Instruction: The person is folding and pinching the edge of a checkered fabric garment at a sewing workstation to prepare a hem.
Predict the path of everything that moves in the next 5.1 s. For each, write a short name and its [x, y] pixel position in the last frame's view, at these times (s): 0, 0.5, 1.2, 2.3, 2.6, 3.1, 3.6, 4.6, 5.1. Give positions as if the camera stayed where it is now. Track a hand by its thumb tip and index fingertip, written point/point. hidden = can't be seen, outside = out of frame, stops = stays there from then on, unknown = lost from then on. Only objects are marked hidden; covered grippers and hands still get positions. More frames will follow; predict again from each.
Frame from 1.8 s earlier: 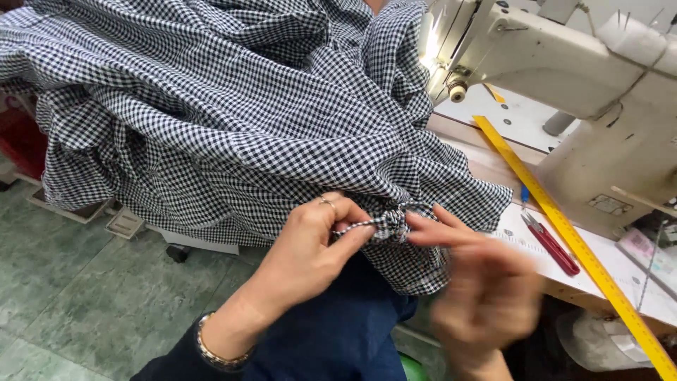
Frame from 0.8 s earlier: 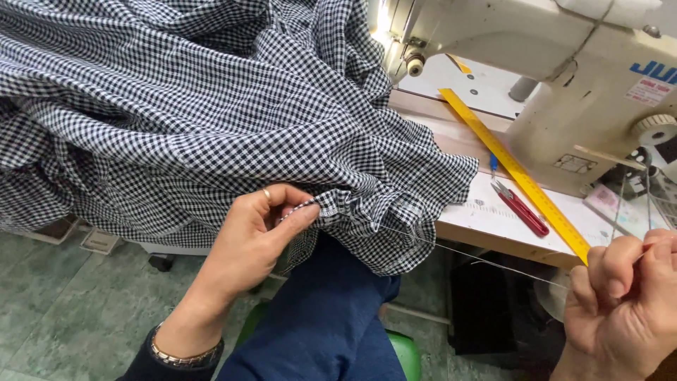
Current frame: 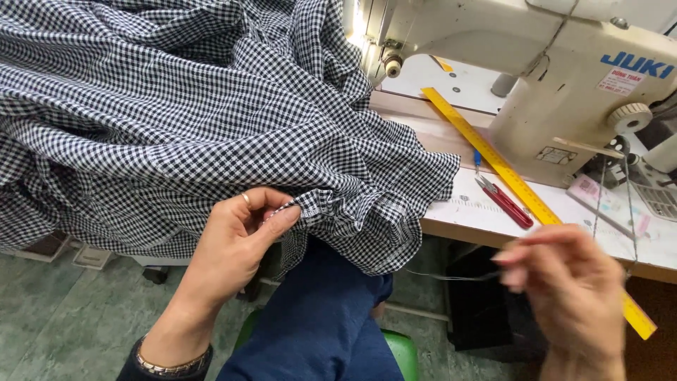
black-and-white checkered garment: [212, 119] [205, 116] [199, 117] [173, 131] [167, 136] [163, 136] [168, 136] [167, 140] [176, 138]
sewing needle with white thread: [516, 223] [404, 203] [392, 203] [295, 238] [325, 221] [342, 213] [348, 210] [336, 213] [335, 215]
left hand: [297, 210]/[299, 208] [295, 214]/[299, 215] [296, 213]/[301, 215] [301, 230]/[302, 235] [292, 245]/[259, 193] [216, 218]/[222, 207] [249, 236]/[232, 196] [238, 224]/[226, 228] [275, 216]/[283, 212]
right hand: [535, 253]/[532, 240] [410, 204]/[408, 199] [397, 203]/[396, 211] [309, 243]/[310, 243] [336, 223]/[339, 227] [352, 217]/[348, 214] [358, 217]/[356, 213] [349, 219]/[348, 216] [344, 217]/[350, 222]

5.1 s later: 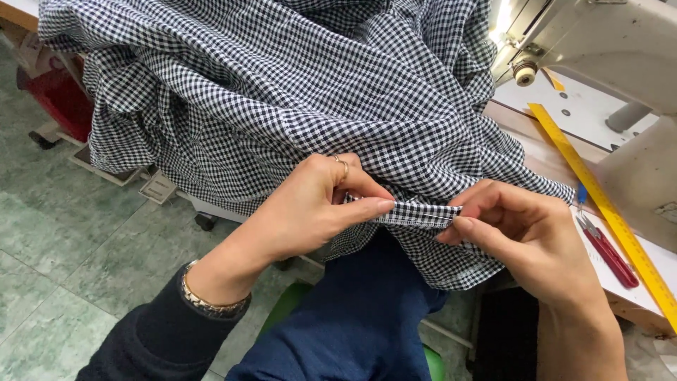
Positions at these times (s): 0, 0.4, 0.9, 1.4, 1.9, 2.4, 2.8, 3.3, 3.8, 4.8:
black-and-white checkered garment: [312, 104] [315, 106] [316, 109] [317, 106] [314, 103] [306, 104] [302, 105] [301, 107] [296, 109] [295, 104]
sewing needle with white thread: [446, 219] [440, 221] [439, 221] [439, 216] [438, 215] [405, 213] [419, 197] [393, 197] [380, 206] [415, 193]
left hand: [391, 205]/[397, 203] [407, 211]/[406, 213] [410, 209]/[410, 219] [415, 209]/[406, 222] [396, 216]/[395, 217] [388, 213]/[393, 213] [371, 202]/[368, 205] [369, 207]/[366, 207] [360, 207]/[359, 207] [268, 196]/[298, 171]
right hand: [458, 224]/[461, 231] [451, 227]/[456, 234] [446, 224]/[452, 230] [447, 220]/[444, 217] [452, 222]/[440, 218] [421, 216]/[429, 226] [426, 193]/[439, 204] [399, 194]/[418, 203] [398, 197]/[415, 203] [428, 185]/[436, 190]

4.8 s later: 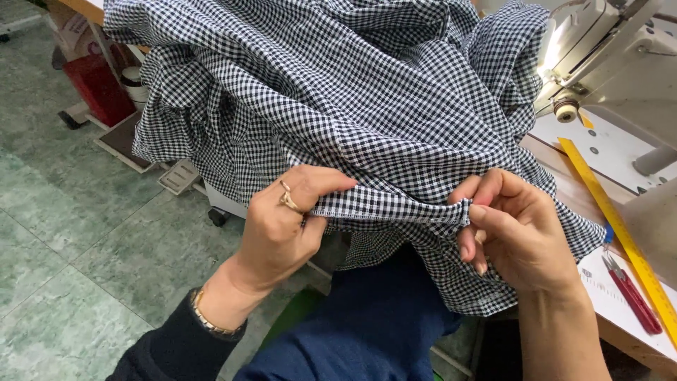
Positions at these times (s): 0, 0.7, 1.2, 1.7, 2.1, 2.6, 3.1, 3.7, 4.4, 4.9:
sewing needle with white thread: [455, 215] [455, 215] [455, 214] [451, 216] [447, 217] [447, 217] [442, 220] [435, 218] [431, 217] [439, 213]
left hand: [314, 202]/[350, 182] [374, 211]/[371, 184] [372, 210]/[372, 192] [359, 212]/[358, 216] [387, 215]/[397, 205] [400, 213]/[399, 214] [410, 221]/[403, 222] [416, 222]/[410, 223] [392, 221]/[393, 218] [371, 224]/[374, 183]
right hand: [470, 209]/[477, 215] [470, 209]/[476, 214] [470, 209]/[477, 215] [467, 210]/[476, 217] [462, 210]/[473, 215] [462, 211]/[469, 217] [453, 215]/[465, 222] [447, 217]/[461, 231] [444, 209]/[459, 218] [453, 203]/[464, 212]

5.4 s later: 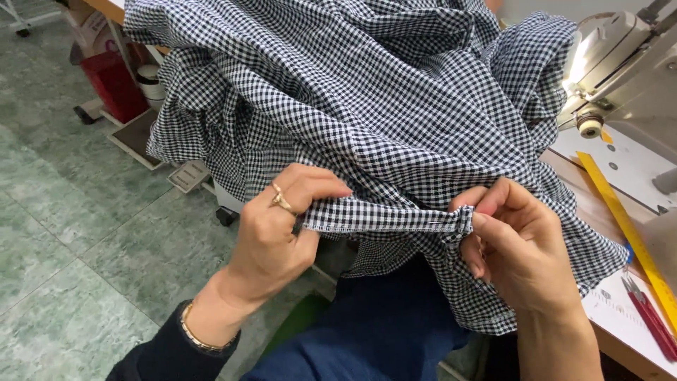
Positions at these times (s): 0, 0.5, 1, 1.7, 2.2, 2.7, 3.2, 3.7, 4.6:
sewing needle with white thread: [457, 223] [459, 223] [459, 223] [459, 224] [446, 223] [446, 223] [447, 224] [441, 228] [438, 224]
left hand: [302, 212]/[343, 191] [369, 243]/[358, 184] [365, 221]/[363, 192] [364, 216]/[365, 201] [347, 217]/[345, 221] [365, 215]/[384, 207] [386, 219]/[382, 222] [401, 222]/[395, 226] [405, 224]/[399, 228]
right hand: [473, 215]/[483, 222] [473, 215]/[482, 222] [475, 217]/[483, 223] [475, 219]/[484, 225] [470, 215]/[479, 223] [469, 215]/[479, 224] [466, 216]/[478, 225] [458, 219]/[471, 228] [453, 216]/[467, 226]

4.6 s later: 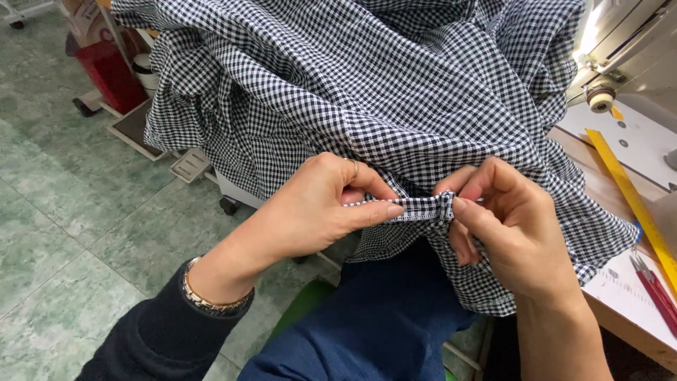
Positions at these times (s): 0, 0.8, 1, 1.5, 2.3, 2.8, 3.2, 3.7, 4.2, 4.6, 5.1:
sewing needle with white thread: [436, 208] [405, 199] [413, 197] [411, 203] [434, 195] [438, 189] [430, 188] stops
left hand: [401, 209]/[396, 214] [393, 205]/[390, 203] [385, 206]/[373, 213] [379, 207]/[381, 203] [287, 185]/[309, 169] [283, 200]/[317, 163] [295, 198]/[314, 188] [324, 190]/[323, 166] [327, 192]/[326, 171] [327, 191]/[327, 176] [317, 191]/[319, 192]
right hand: [452, 199]/[467, 209] [417, 193]/[433, 204] [428, 187]/[444, 200] [426, 192]/[441, 203] [451, 184]/[463, 194] [452, 181]/[463, 191] [445, 179]/[456, 187] stops

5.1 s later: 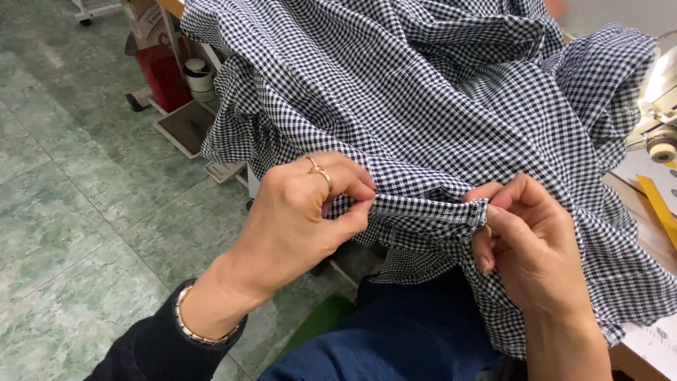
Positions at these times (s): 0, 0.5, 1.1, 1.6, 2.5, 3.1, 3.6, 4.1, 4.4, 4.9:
sewing needle with white thread: [470, 215] [468, 217] [463, 218] [463, 218] [465, 217] [461, 216] [440, 219] [446, 221] [425, 225] [442, 219]
left hand: [365, 202]/[369, 204] [392, 212]/[402, 201] [422, 215]/[415, 215] [421, 216]/[422, 212] [415, 219]/[421, 209] [424, 218]/[414, 223] [428, 225]/[427, 223] [411, 221]/[410, 225] [412, 223]/[409, 223] [395, 218]/[392, 216]
right hand: [487, 206]/[497, 216] [485, 207]/[495, 219] [479, 208]/[491, 216] [480, 208]/[492, 220] [481, 207]/[493, 217] [477, 206]/[490, 217] [452, 212]/[470, 224] [459, 212]/[476, 221] [450, 212]/[462, 222] [459, 210]/[474, 221]

